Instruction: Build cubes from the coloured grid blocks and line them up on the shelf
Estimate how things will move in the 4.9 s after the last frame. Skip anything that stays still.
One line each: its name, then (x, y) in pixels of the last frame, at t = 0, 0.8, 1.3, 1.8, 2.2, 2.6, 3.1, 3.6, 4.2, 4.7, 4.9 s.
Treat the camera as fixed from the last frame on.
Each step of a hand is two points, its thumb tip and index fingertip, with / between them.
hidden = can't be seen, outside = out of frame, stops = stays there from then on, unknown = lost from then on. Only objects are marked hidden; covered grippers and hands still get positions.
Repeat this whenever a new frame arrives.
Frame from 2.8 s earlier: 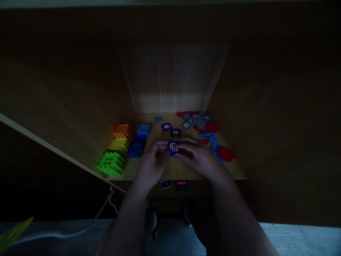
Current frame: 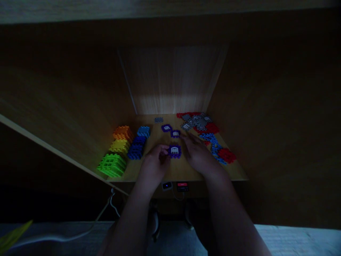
purple tile with white window: (175, 134) (181, 138) (181, 140) (181, 142) (181, 142) (181, 140) (175, 148) stops
right hand: (186, 148)/(179, 135) (187, 146)/(181, 138) (186, 144)/(185, 141) (185, 146)/(184, 144) (184, 146)/(185, 146) (184, 145)/(184, 143) (179, 154)/(180, 147) (179, 155)/(179, 148) stops

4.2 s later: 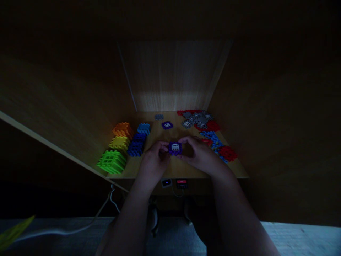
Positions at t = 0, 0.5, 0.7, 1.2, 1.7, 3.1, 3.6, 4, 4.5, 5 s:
purple tile with white window: (167, 125) (167, 125) (167, 125) (167, 125) (167, 125) (167, 125) (167, 126) (171, 125) (171, 143) (171, 144)
left hand: (167, 154)/(171, 146) (167, 155)/(170, 146) (167, 155)/(169, 146) (167, 155)/(169, 147) (167, 155)/(169, 147) (165, 152)/(168, 145) (165, 153)/(168, 145) (162, 145)/(163, 141) (165, 145)/(161, 136) (164, 145)/(160, 140)
right hand: (179, 155)/(178, 145) (179, 155)/(178, 144) (178, 155)/(178, 144) (178, 155)/(177, 144) (180, 157)/(179, 142) (182, 133)/(174, 131) (170, 130)/(168, 128) (174, 132)/(173, 124) (174, 153)/(175, 139) (174, 154)/(178, 142)

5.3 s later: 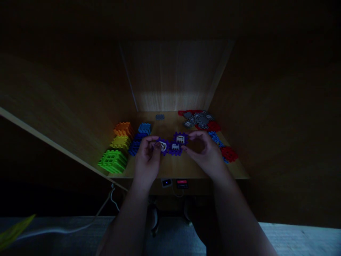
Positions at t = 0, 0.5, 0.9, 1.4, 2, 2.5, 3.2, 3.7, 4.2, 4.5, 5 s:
purple tile with white window: (181, 139) (175, 144) (176, 145) (175, 146) (176, 146) hidden hidden hidden hidden hidden hidden
purple tile with white window: (163, 146) (161, 150) (162, 150) (162, 150) (165, 147) (169, 146) (175, 140) (175, 144) stops
left hand: (159, 143)/(158, 139) (156, 148)/(160, 142) (157, 147)/(160, 142) (156, 146)/(160, 142) (164, 145)/(158, 137) (166, 146)/(163, 144) (163, 145)/(161, 141) (166, 154)/(167, 144) (167, 152)/(168, 144) (167, 151)/(169, 145) (167, 155)/(170, 151)
right hand: (183, 147)/(189, 138) (178, 151)/(181, 142) (179, 151)/(181, 141) (178, 153)/(180, 142) (177, 152)/(179, 142) (177, 152)/(176, 149) (179, 150)/(180, 141) (181, 152)/(181, 139) (181, 152)/(181, 139) (181, 152)/(181, 139) (179, 156)/(179, 138)

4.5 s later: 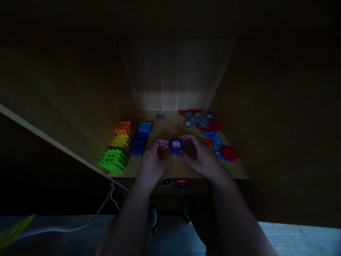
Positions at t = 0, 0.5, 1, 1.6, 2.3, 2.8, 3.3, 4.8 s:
stack of purple window tiles: (176, 148) (176, 147) (153, 160) (134, 163) stops
left hand: (168, 150)/(169, 144) (167, 154)/(170, 150) outside (214, 251)/outside (207, 247)/outside (208, 246)/(223, 255) (210, 245)/outside (216, 250)/outside
right hand: (182, 152)/(182, 139) (180, 156)/(180, 138) (159, 170)/(157, 148) (140, 175)/(139, 152) (138, 174)/(139, 151) (139, 173)/(139, 151) (138, 173)/(139, 151) (143, 175)/(141, 158)

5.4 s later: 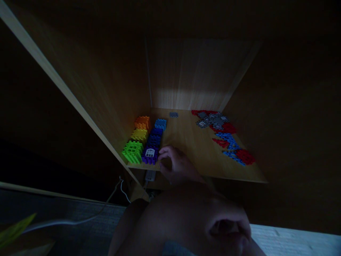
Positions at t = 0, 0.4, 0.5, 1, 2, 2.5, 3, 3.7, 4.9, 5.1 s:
red grid tile: (246, 156) (246, 156) (246, 156) (246, 156) (246, 156) (246, 156) (242, 153) (238, 149) (203, 147) (196, 146)
left hand: (240, 242)/(251, 254) (242, 243)/(250, 251) (240, 242)/(250, 254) (242, 247)/outside (236, 243)/(252, 254) (221, 205)/(228, 210) (193, 160)/(195, 163) (193, 157)/(195, 159) (192, 156)/(197, 153) (192, 155)/(197, 152)
right hand: (163, 165)/(159, 155) (163, 164)/(160, 153) (163, 164)/(160, 154) (155, 166)/(157, 150) (155, 164)/(159, 148) (189, 146)/(189, 143) (244, 154)/(236, 148) (236, 152)/(229, 147) (210, 150)/(212, 147) (217, 149)/(222, 147)

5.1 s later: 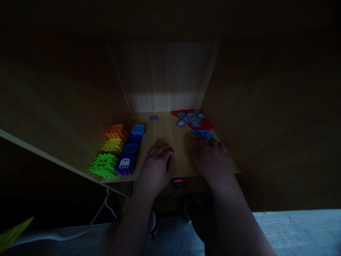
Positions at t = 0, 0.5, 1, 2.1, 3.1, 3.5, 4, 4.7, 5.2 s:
red grid tile: (213, 147) (201, 147) (190, 147) (181, 148) (179, 149) (181, 147) (174, 148) stops
left hand: (171, 159)/(176, 155) (172, 159)/(176, 158) (168, 156)/(170, 152) (162, 151)/(171, 149) (163, 151)/(168, 148) (164, 152)/(169, 149) (165, 156)/(169, 148) (165, 157)/(169, 151) (166, 157)/(171, 153)
right hand: (196, 148)/(200, 145) (207, 146)/(207, 143) (191, 152)/(191, 147) (180, 155)/(185, 152) (185, 154)/(184, 152) (185, 153)/(186, 149) (178, 154)/(179, 151) (176, 156)/(176, 151) (176, 157)/(176, 150)

